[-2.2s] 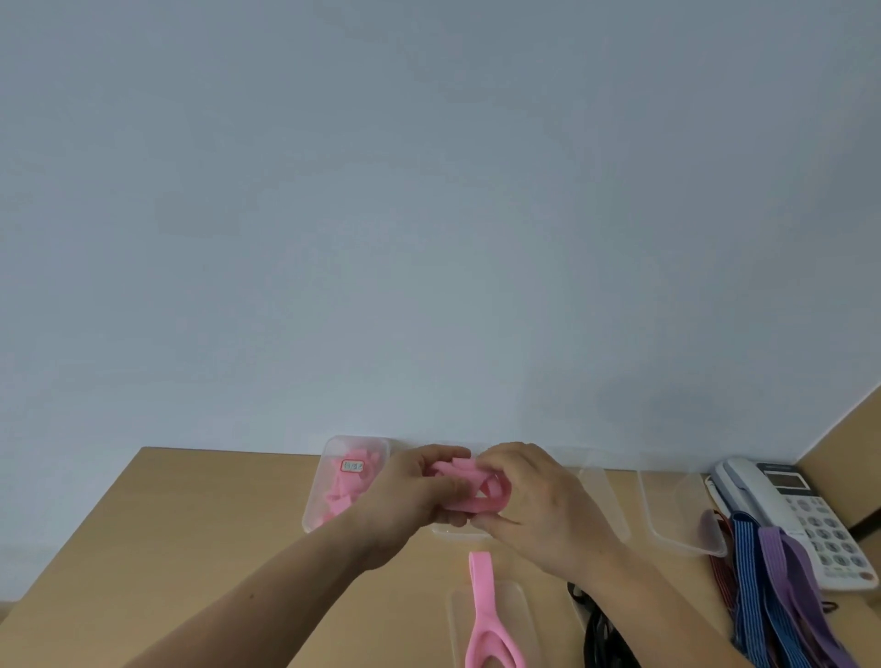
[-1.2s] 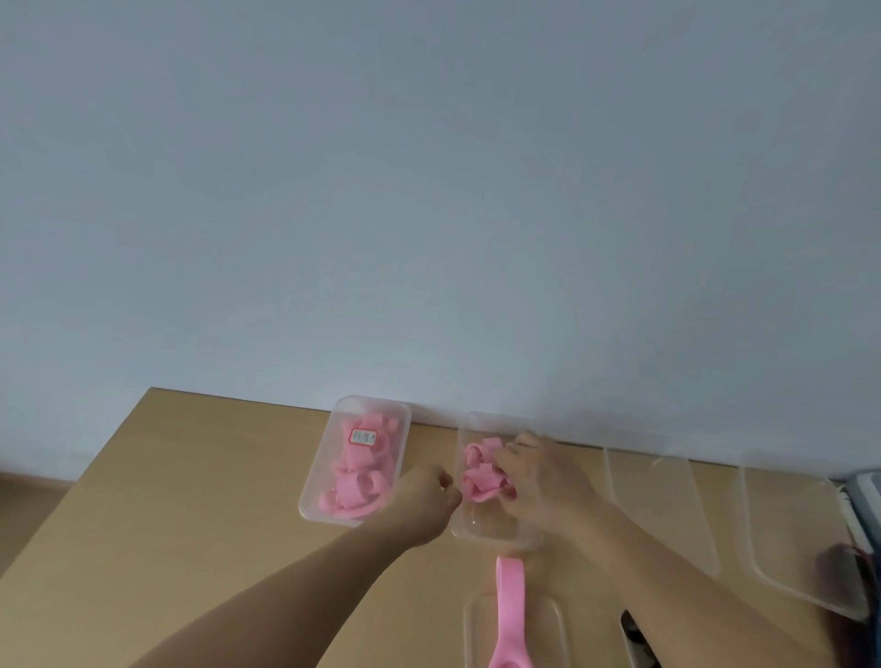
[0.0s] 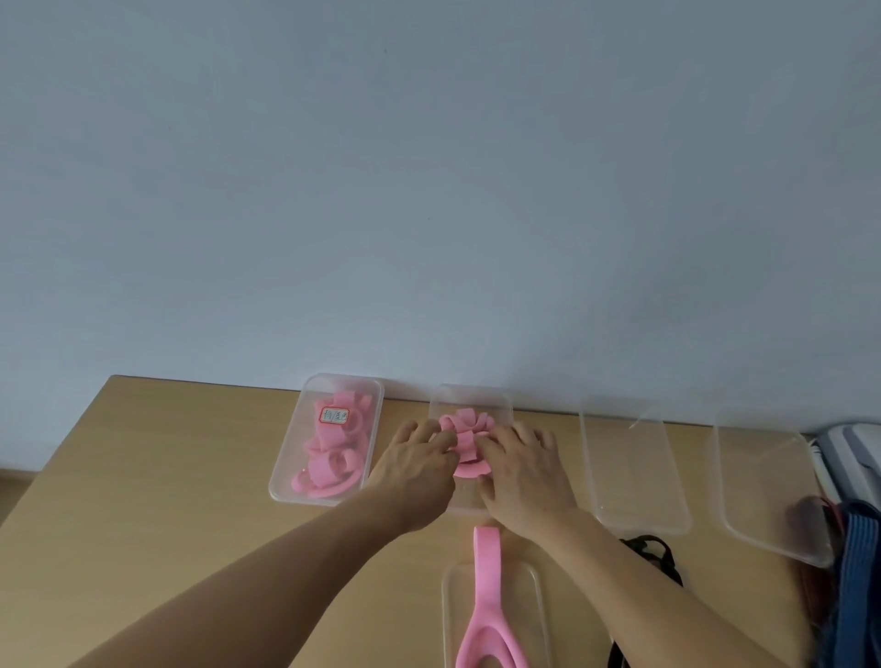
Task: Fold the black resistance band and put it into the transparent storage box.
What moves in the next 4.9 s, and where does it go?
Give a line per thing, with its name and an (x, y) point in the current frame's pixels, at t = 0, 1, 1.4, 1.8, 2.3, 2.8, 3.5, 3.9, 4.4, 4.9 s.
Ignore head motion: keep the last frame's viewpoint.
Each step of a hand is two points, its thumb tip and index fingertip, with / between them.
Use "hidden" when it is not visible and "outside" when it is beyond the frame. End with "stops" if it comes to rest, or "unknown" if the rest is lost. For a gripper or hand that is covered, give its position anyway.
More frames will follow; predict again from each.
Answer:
pink resistance band: (468, 453) (464, 485) stops
pink resistance band: (487, 606) (487, 606) (492, 631) (498, 667) (509, 659) (507, 642) (533, 574) (543, 627) (520, 567) (563, 666)
left hand: (446, 466)/(448, 455) (449, 603)/(476, 582) (432, 642)/(460, 592) (474, 612)/(497, 598) (519, 568)/(559, 544) (545, 557)/(532, 548) (552, 543)/(528, 524) (548, 533)/(539, 556) (565, 592)/(553, 520) (574, 624)/outside
right hand: (486, 483)/(486, 460) (511, 639)/(523, 661) (508, 660)/(515, 643) (555, 592)/(532, 621) (612, 530)/(589, 598) (544, 580)/(562, 546) (575, 549)/(562, 559) (576, 557)/(557, 548) (580, 558)/(562, 550) (594, 591)/(569, 594)

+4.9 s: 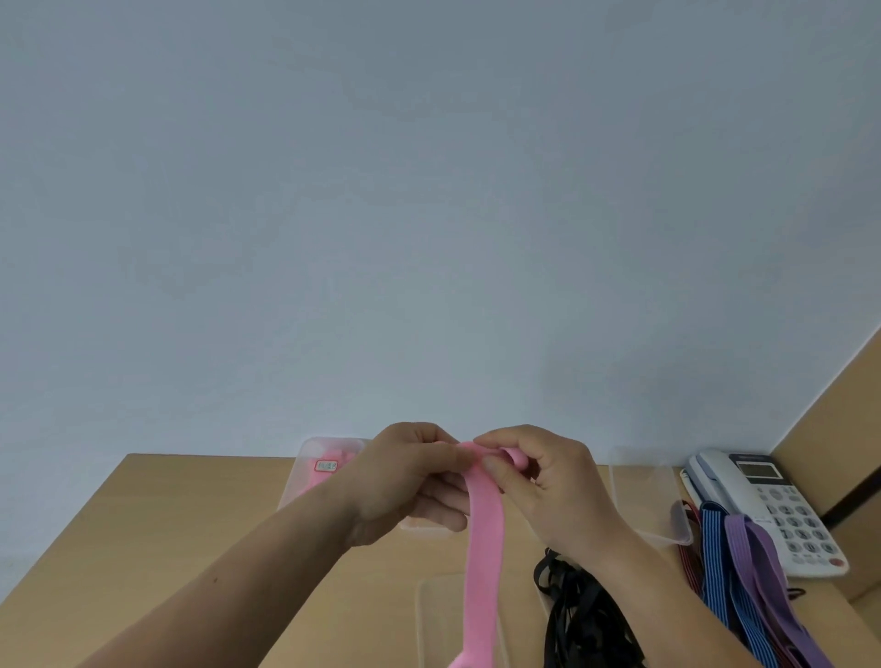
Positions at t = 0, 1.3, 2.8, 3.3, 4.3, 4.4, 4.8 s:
pink resistance band: (483, 534) (474, 521) (467, 512) (472, 517) (482, 507) stops
left hand: (473, 461)/(486, 482) (482, 461)/(472, 456) (472, 467)/(463, 459) (475, 460)/(465, 449) (488, 474)/(475, 431) (488, 477)/(473, 444) (471, 471)/(470, 456)
right hand: (485, 458)/(469, 446) (476, 466)/(470, 447) (466, 483)/(470, 452) (477, 446)/(477, 452) (485, 446)/(492, 464) (486, 451)/(493, 460) (473, 470)/(489, 448)

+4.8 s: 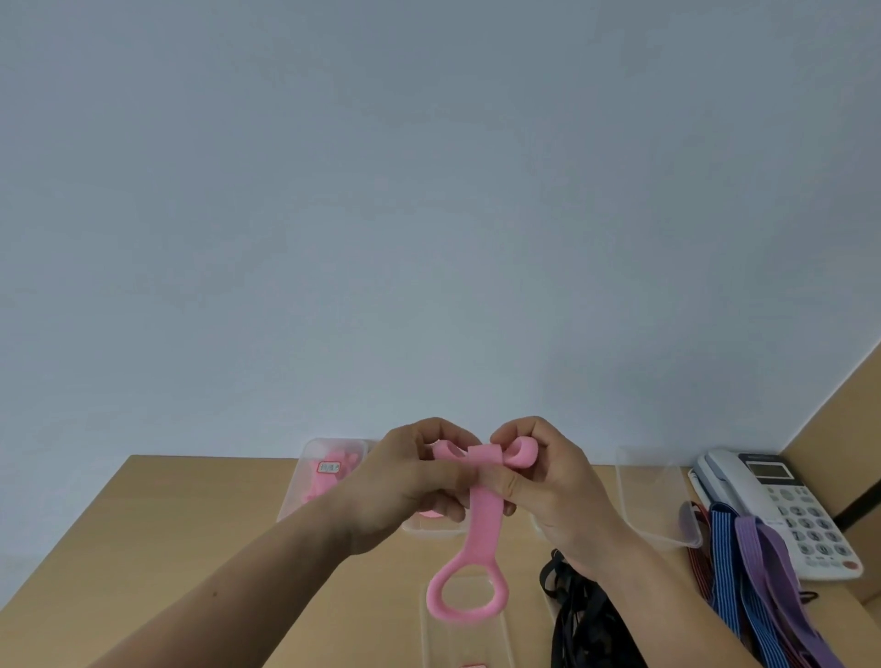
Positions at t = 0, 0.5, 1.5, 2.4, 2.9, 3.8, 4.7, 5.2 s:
pink resistance band: (485, 512) (468, 498) (478, 515) (475, 512) (475, 505) (473, 489) (489, 467) (476, 467)
left hand: (475, 477)/(474, 460) (481, 474)/(471, 432) (481, 481)/(478, 458) (473, 485)/(472, 483) (489, 505)/(478, 459) (476, 496)/(465, 472) (484, 478)/(451, 467) (483, 472)/(482, 443)
right hand: (477, 475)/(493, 452) (485, 439)/(482, 449) (481, 499)/(485, 455) (473, 503)/(479, 476) (490, 463)/(482, 491) (473, 510)/(478, 467) (497, 453)/(511, 442) (499, 448)/(494, 444)

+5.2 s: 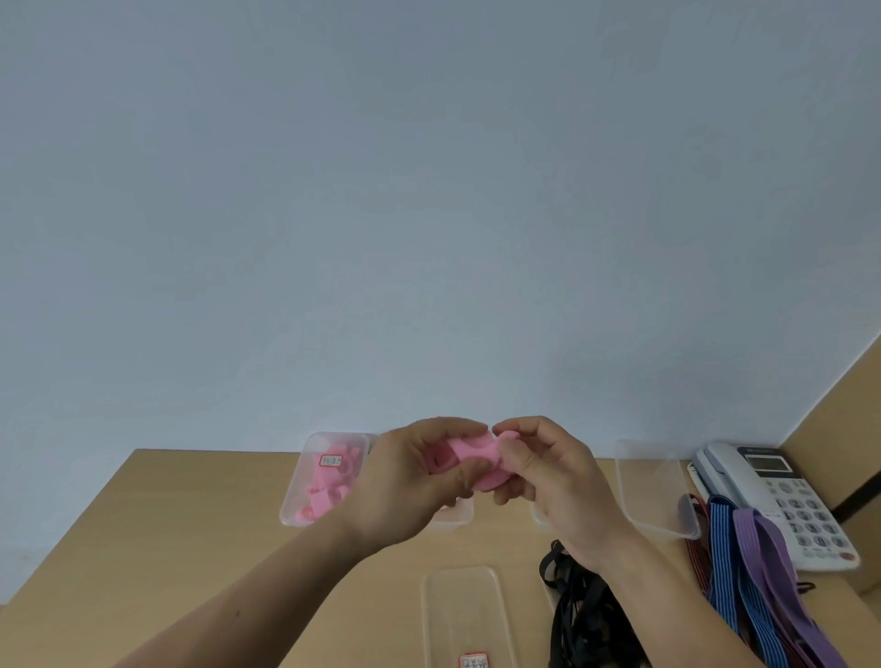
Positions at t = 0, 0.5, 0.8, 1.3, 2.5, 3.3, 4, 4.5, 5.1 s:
pink resistance band: (476, 457) (455, 449) (435, 452) (423, 489) (432, 509) (439, 511) stops
transparent box lid with label: (467, 620) (467, 620) (467, 620) (467, 620) (467, 620) (467, 620) (467, 620) (462, 645) (463, 630)
left hand: (483, 462)/(481, 434) (449, 453)/(442, 430) (417, 448)/(416, 430) (402, 482)/(407, 468) (425, 508)/(422, 518) (424, 508)/(426, 505) (429, 514)/(445, 494) (399, 564)/(417, 534) (397, 554)/(412, 524)
right hand: (499, 439)/(493, 435) (477, 446)/(483, 431) (450, 443)/(452, 436) (393, 508)/(404, 456) (436, 505)/(438, 497) (437, 512)/(441, 494) (458, 508)/(465, 482) (433, 621)/(499, 597) (455, 585)/(488, 583)

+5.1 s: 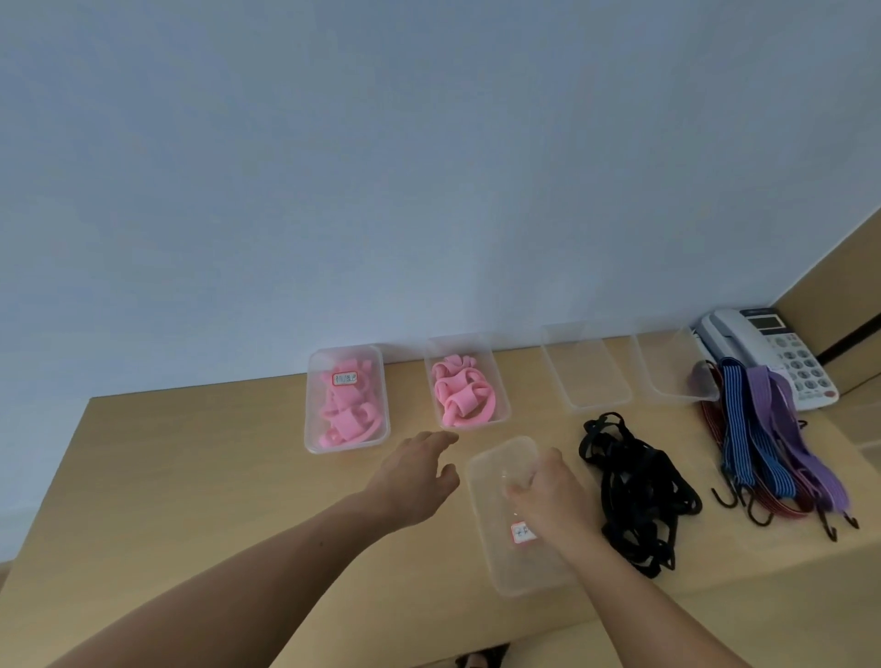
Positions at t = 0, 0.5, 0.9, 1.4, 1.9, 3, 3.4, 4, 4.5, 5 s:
transparent box lid with label: (519, 515) (484, 413) (462, 385) (467, 384) (474, 381) (482, 374) (488, 371) (493, 364) stops
black resistance band: (639, 490) (639, 490) (639, 490) (639, 490) (639, 490) (639, 490) (639, 490) (639, 490) (618, 500) (668, 475)
left hand: (450, 463)/(454, 430) (438, 388)/(437, 398) (419, 366)/(421, 373) (424, 370)/(426, 374) (472, 373)/(447, 361) (474, 372)/(449, 362) (479, 369)/(458, 339) (490, 378)/(473, 343) (620, 431)/(604, 397) (691, 447)/(668, 411)
right hand: (507, 479)/(536, 471) (482, 370)/(502, 373) (460, 347)/(479, 350) (480, 348)/(487, 351) (480, 349)/(486, 354) (499, 403)/(507, 407) (506, 410)/(511, 416) (583, 407)/(578, 408) (641, 470)/(639, 442) (700, 442)/(679, 414)

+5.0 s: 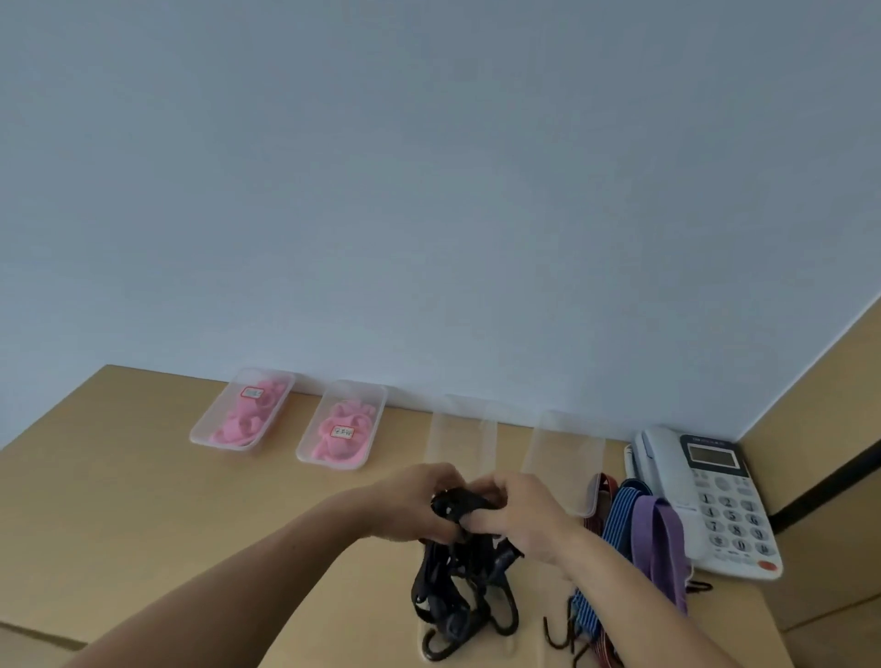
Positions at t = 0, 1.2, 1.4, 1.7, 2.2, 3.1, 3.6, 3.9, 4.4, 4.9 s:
black resistance band: (465, 567) (461, 435) (454, 418) (457, 403) (482, 403) (503, 410) (499, 427) (510, 421) (504, 438) (516, 443)
left hand: (456, 531)/(465, 493) (477, 421)/(463, 449) (458, 345)/(405, 371) (435, 323)/(400, 344) (461, 347)/(442, 352) (489, 353)/(474, 377) (473, 366)/(465, 358) (477, 345)/(485, 372) (469, 370)/(454, 385) (468, 336)/(475, 354)
right hand: (459, 526)/(461, 495) (488, 316)/(473, 349) (509, 303)/(471, 344) (479, 303)/(441, 337) (498, 314)/(444, 353) (517, 316)/(473, 348) (495, 332)/(479, 371) (499, 328)/(479, 357) (508, 344)/(468, 387) (527, 347)/(498, 369)

